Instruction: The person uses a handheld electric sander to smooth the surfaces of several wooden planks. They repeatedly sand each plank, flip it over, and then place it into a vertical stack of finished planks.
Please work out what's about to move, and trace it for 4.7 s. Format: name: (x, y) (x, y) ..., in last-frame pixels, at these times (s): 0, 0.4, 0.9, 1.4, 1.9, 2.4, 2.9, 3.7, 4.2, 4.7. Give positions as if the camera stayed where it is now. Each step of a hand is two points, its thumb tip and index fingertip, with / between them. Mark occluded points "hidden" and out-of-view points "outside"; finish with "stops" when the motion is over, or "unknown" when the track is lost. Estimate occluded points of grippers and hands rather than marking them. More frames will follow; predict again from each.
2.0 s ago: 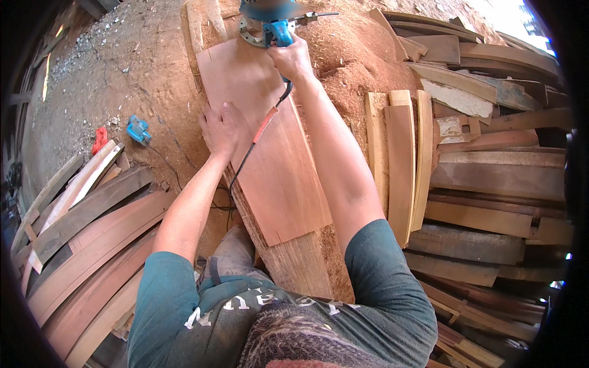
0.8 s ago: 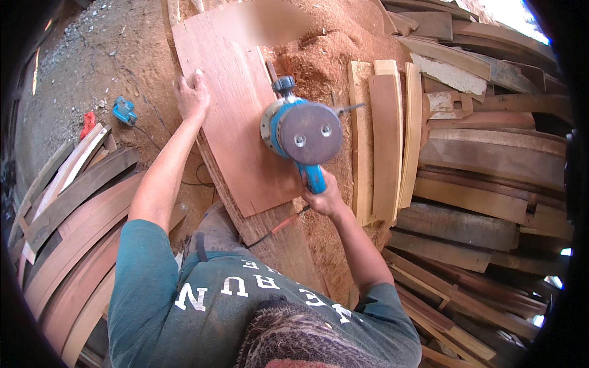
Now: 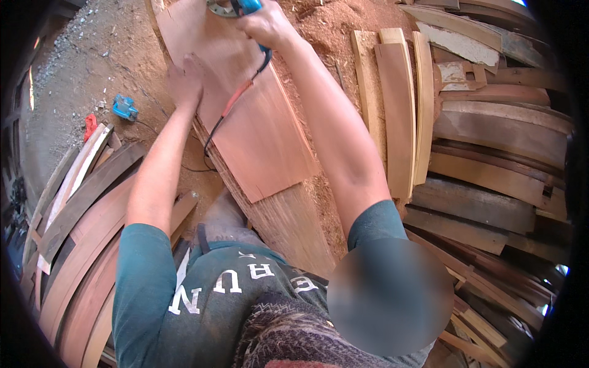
blue handheld electric router (sander): (237, 6) (329, 187) (329, 184) (310, 138) (256, 39) (332, 198) (315, 157) outside (309, 140) (320, 160)
short wide pinkish wooden board: (241, 101) (234, 102) (232, 100) (228, 101) (239, 108) (230, 103) (227, 95) (234, 96) (229, 106) (232, 102)
left hand: (190, 57)/(179, 58) (183, 54)/(167, 63) (184, 53)/(170, 61) (183, 53)/(166, 62) (185, 52)/(173, 57) (179, 52)/(166, 61) (179, 57)/(168, 63) (190, 64)/(180, 67) (183, 56)/(166, 65) (183, 57)/(168, 64)
right hand: (238, 27)/(239, 13) (334, 234)/(333, 223) (334, 228)/(335, 221) (320, 199)/(321, 188) (266, 88)/(270, 75) (337, 240)/(331, 227) (326, 214)/(328, 206) (225, 11)/(230, 3) (321, 202)/(320, 188) (329, 215)/(328, 205)

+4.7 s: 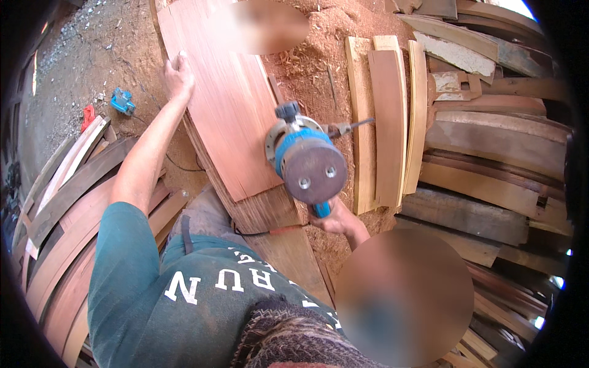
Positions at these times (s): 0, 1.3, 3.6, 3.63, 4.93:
blue handheld electric router (sander): (307, 164) (295, 133) (289, 287) (289, 286) (303, 306)
short wide pinkish wooden board: (225, 101) (230, 80) (267, 126) (277, 127) (394, 153)
left hand: (182, 53)/(168, 60) (196, 55)/(178, 49) (310, 175)/(307, 141) (320, 179)/(316, 145) (197, 101)/(193, 92)
right hand: (313, 220)/(313, 210) (291, 208)/(299, 188) (264, 305)/(268, 300) (264, 305)/(268, 300) (283, 323)/(287, 320)

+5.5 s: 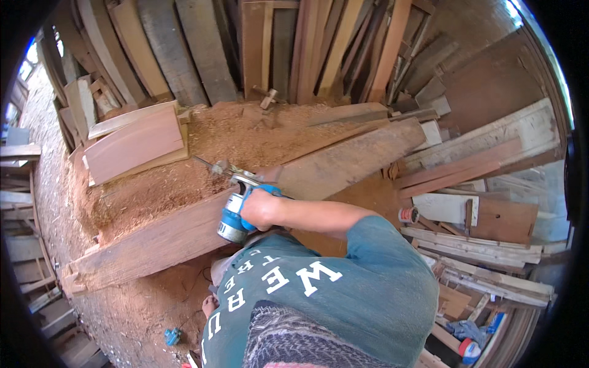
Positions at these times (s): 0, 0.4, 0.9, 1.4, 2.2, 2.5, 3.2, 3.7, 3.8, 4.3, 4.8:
blue handheld electric router (sander): (241, 208) (234, 201) (228, 198) (232, 201) (253, 155) (250, 185) (257, 186) (253, 196) (251, 201) (242, 207) (264, 202)
left hand: (208, 293)/(211, 294) (221, 296)/(222, 295) (262, 298)/(266, 299) (271, 292)/(277, 294) (306, 228)/(298, 225) (311, 205)/(301, 202) (334, 179)/(323, 184) (326, 184)/(313, 187) (325, 188)/(312, 190) (309, 211)/(294, 231) (332, 196)/(316, 216)
right hand: (263, 223)/(260, 220) (259, 221)/(256, 217) (257, 217)/(252, 214) (267, 223)/(259, 216) (310, 180)/(300, 178) (322, 193)/(314, 187) (350, 203)/(346, 198) (379, 160)/(372, 155) (387, 143)/(382, 134) (393, 149)/(390, 138) (395, 155)/(393, 139)

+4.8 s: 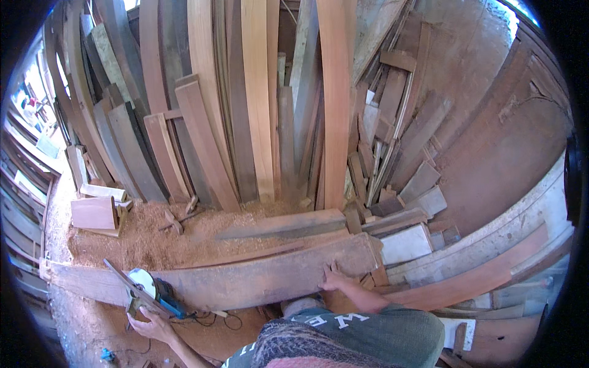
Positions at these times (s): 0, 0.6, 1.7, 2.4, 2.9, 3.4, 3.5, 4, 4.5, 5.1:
blue handheld electric router (sander): (152, 294) (150, 291) (163, 282) stops
long reddish wooden plank: (338, 99) (338, 99) (346, 82) (365, 79) (388, 104) (413, 130) (413, 129) (401, 98) (338, 108) (232, 109)
long cracked wooden plank: hidden hidden (341, 136) (341, 136) (341, 136) (341, 136) (341, 136) (341, 136) (338, 125) (335, 113)
left hand: (139, 308)/(126, 314) (161, 266)/(143, 264) (269, 314)/(266, 321) (289, 108)/(282, 111) (282, 160)/(276, 161) (296, 206)/(288, 204) (296, 201)/(287, 199) (341, 72)/(334, 69) (315, 42)/(302, 43) (226, 110)/(221, 111)
right hand: (319, 286)/(327, 263) (320, 285)/(323, 266) (334, 90)/(338, 90) (347, 106)/(353, 110) (398, 111)/(397, 111) (435, 127)/(438, 129) (441, 120)/(444, 121) (433, 64)/(433, 58) (347, 54)/(340, 46) (333, 82)/(354, 75)

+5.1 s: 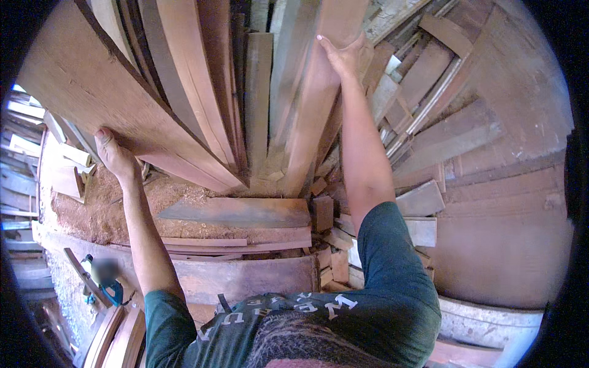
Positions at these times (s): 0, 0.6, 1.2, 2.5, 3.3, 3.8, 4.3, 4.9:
long reddish wooden plank: (124, 106) (114, 139) (142, 138) (138, 32) (134, 107) (165, 127) (161, 124) (129, 68)
long cracked wooden plank: (322, 83) (359, 90) (351, 92) (132, 86) (116, 131) (139, 143) (139, 135) (112, 109)
long brown wooden plank: hidden (318, 72) (318, 72) (318, 72) (340, 74) (331, 90) (249, 98) (271, 37)
left hand: (98, 130)/(107, 117) (82, 155)/(88, 141) (96, 132)/(110, 129) (106, 126)/(117, 102) (121, 139)/(109, 131) (121, 131)/(109, 123) (139, 144)/(121, 131) (145, 154)/(124, 140)
right hand: (320, 38)/(365, 34) (351, 65)/(397, 57) (396, 53)/(387, 38) (161, 100)/(184, 39) (369, 27)/(368, 31) (379, 34)/(376, 25) outside outside

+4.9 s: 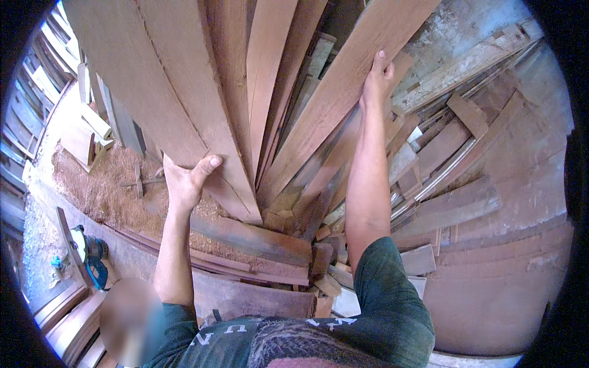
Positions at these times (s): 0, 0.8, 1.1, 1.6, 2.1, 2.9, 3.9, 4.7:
long reddish wooden plank: (225, 69) (243, 80) (283, 181) (310, 147) (331, 122) (340, 84) (284, 87) hidden
long cracked wooden plank: (170, 97) (183, 97) (233, 132) (370, 139) (359, 120) (374, 107) (307, 91) (291, 112)
long brown wooden plank: (339, 92) (287, 125) (287, 125) (287, 125) (287, 125) (287, 125) hidden hidden
left hand: (217, 158)/(189, 134) (229, 144)/(200, 118) (223, 135)/(223, 127) (364, 129)/(347, 100) (342, 146)/(327, 131) (359, 115)/(330, 104) (228, 256)/(223, 248) (220, 270)/(214, 260)
right hand: (379, 52)/(375, 51) (299, 93)/(290, 68) (286, 96)/(290, 70) (455, 116)/(443, 100) (404, 121)/(382, 114) (439, 90)/(412, 75) (343, 44)/(353, 47) (296, 247)/(300, 244)

